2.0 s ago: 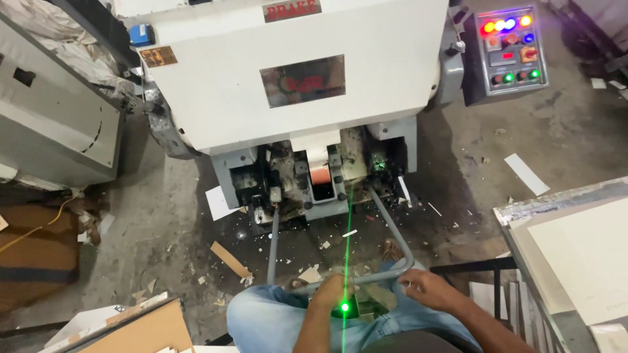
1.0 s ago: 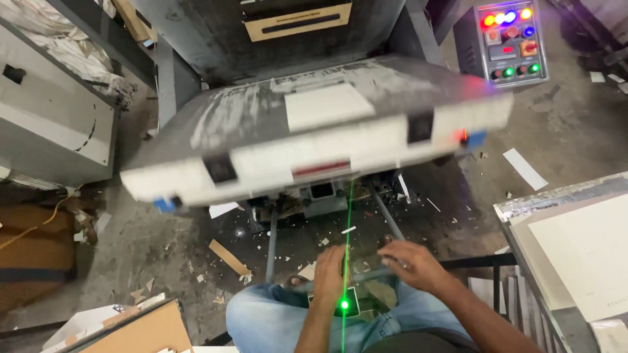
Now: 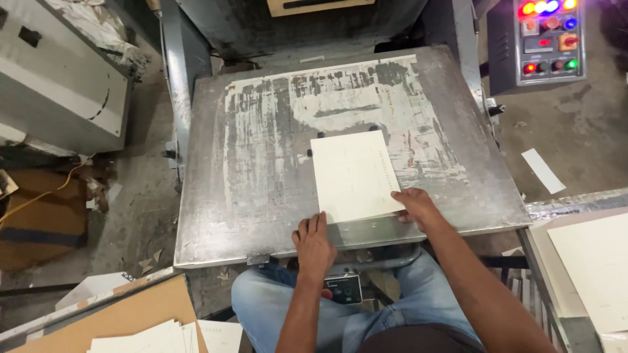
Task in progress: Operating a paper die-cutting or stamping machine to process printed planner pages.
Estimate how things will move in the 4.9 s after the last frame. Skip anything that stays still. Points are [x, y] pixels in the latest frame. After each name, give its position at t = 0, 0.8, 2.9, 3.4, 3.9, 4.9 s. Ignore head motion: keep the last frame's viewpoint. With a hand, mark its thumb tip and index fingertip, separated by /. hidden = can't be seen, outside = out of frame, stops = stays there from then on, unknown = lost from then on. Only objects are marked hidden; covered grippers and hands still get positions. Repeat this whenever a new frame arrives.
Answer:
cream planner sheets (first bunch): [355, 176] [356, 176] hidden hidden hidden [140, 330]
cream planner sheets (second bunch): [597, 270] [597, 270] outside outside [615, 258] [364, 212]
right hand: [393, 195]/[395, 200] [395, 192]/[396, 200] [559, 275]/[594, 259] [583, 277]/[599, 260] [616, 269]/[621, 267] [413, 243]/[417, 232]

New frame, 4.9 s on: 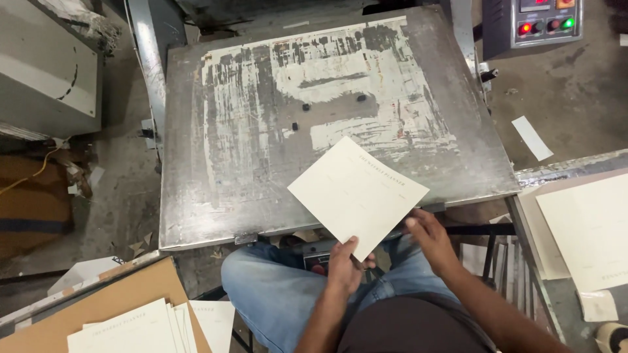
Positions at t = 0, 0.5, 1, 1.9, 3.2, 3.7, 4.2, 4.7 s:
cream planner sheets (second bunch): [357, 194] [365, 176] [350, 169] [351, 173] [351, 157] [347, 154] stops
left hand: [353, 238]/[362, 236] [316, 202]/[306, 185] [296, 180]/[294, 176] [303, 198]/[304, 193] [323, 201]/[324, 194] [320, 204]/[312, 184] [318, 205]/[311, 186] [323, 227]/[324, 225]
right hand: [407, 223]/[412, 212] [404, 189]/[400, 178] [399, 176]/[394, 166] [414, 163]/[411, 147] [396, 181]/[395, 179] [389, 193]/[389, 172] stops

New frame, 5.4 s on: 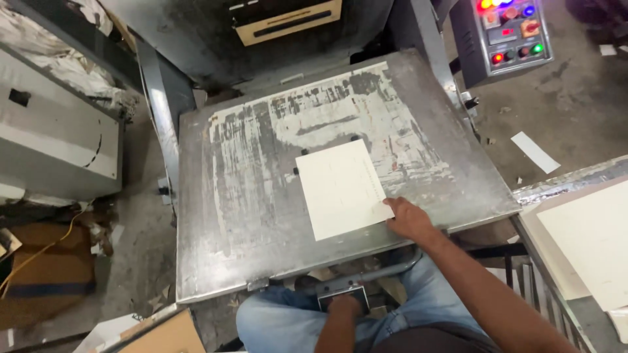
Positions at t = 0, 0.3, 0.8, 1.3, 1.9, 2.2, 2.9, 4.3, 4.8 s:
left hand: [360, 304]/[350, 294] [360, 311]/[351, 301] [362, 316]/[354, 302] [362, 314]/[354, 292] [358, 292]/[360, 283] [357, 291]/[360, 282] [358, 293]/[360, 281] [319, 256]/[315, 231] [321, 257]/[314, 231]
right hand: [388, 220]/[386, 199] [386, 220]/[385, 198] [381, 222]/[383, 198] [369, 211]/[383, 198] [360, 211]/[360, 194] [410, 280]/[401, 267] [396, 291]/[384, 278] [387, 205]/[390, 213] [385, 200]/[388, 204]

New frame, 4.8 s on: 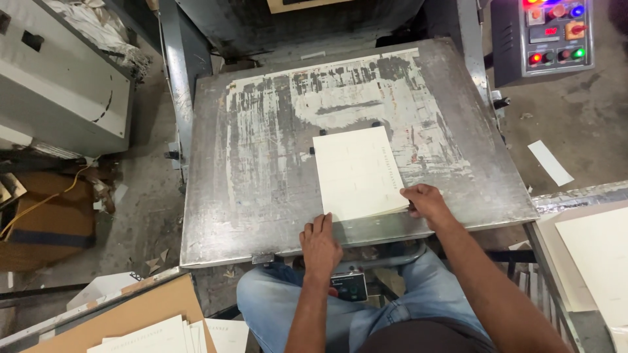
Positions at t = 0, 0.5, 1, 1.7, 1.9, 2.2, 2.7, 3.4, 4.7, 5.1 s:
cream planner sheets (second bunch): [359, 174] [362, 174] [362, 175] [363, 175] [362, 174] [365, 174] [343, 200] [220, 274] hidden hidden
left hand: [332, 241]/[328, 215] [329, 241]/[328, 214] [324, 234]/[320, 210] [323, 235]/[321, 212] [323, 235]/[321, 211] [324, 234]/[321, 212] [322, 252]/[319, 236] [240, 312]/[240, 306] unknown
right hand: [403, 191]/[405, 196] [397, 193]/[394, 192] [402, 189]/[398, 194] [401, 186]/[404, 190] [398, 191]/[398, 196] [401, 196]/[398, 192] [402, 217]/[394, 215] [349, 235]/[342, 226] [415, 227]/[412, 218] [566, 243]/[585, 227]

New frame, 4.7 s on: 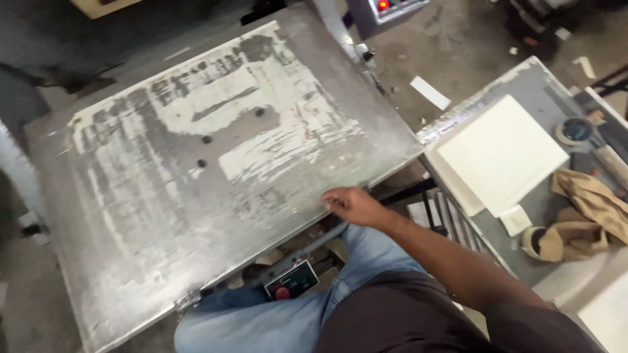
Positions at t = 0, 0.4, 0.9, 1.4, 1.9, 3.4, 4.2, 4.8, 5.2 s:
cream planner sheets (third bunch): [502, 155] [502, 155] [511, 151] [513, 153] [408, 110] [270, 194] [270, 197] [265, 198] [273, 173]
right hand: [328, 208]/[324, 200] [449, 173]/[458, 154] [473, 186]/[483, 164] [480, 184]/[486, 171] [440, 144]/[435, 143] [322, 177]/[314, 170] [319, 180]/[313, 165] [318, 163]/[313, 158] [338, 162]/[333, 160]

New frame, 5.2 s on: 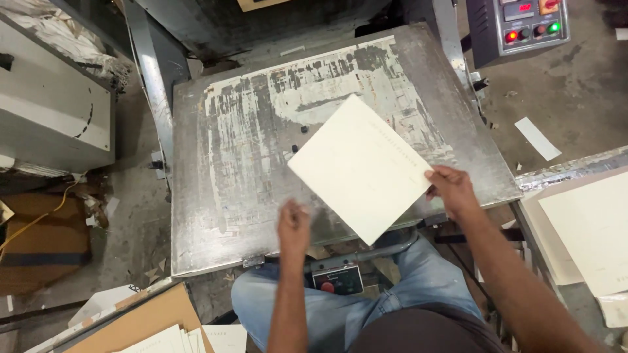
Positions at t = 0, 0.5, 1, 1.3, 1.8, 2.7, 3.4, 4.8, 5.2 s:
cream planner sheets (third bunch): [360, 168] [351, 175] [344, 168] [344, 169] [344, 168] [342, 164] [338, 166] hidden hidden
left hand: [305, 211]/[296, 198] [329, 223]/[324, 211] [320, 219]/[310, 199] [320, 219]/[310, 200] [314, 218]/[305, 206] [355, 289]/[347, 283] [354, 291]/[345, 283] [355, 262]/[351, 260] [356, 259]/[352, 254]
right hand: [425, 174]/[420, 172] [401, 194]/[400, 191] [382, 206]/[383, 181] [383, 205]/[384, 180] [382, 203]/[383, 180] [380, 201]/[384, 177] [363, 183]/[382, 178] [447, 237]/[452, 234] [415, 237]/[415, 230]

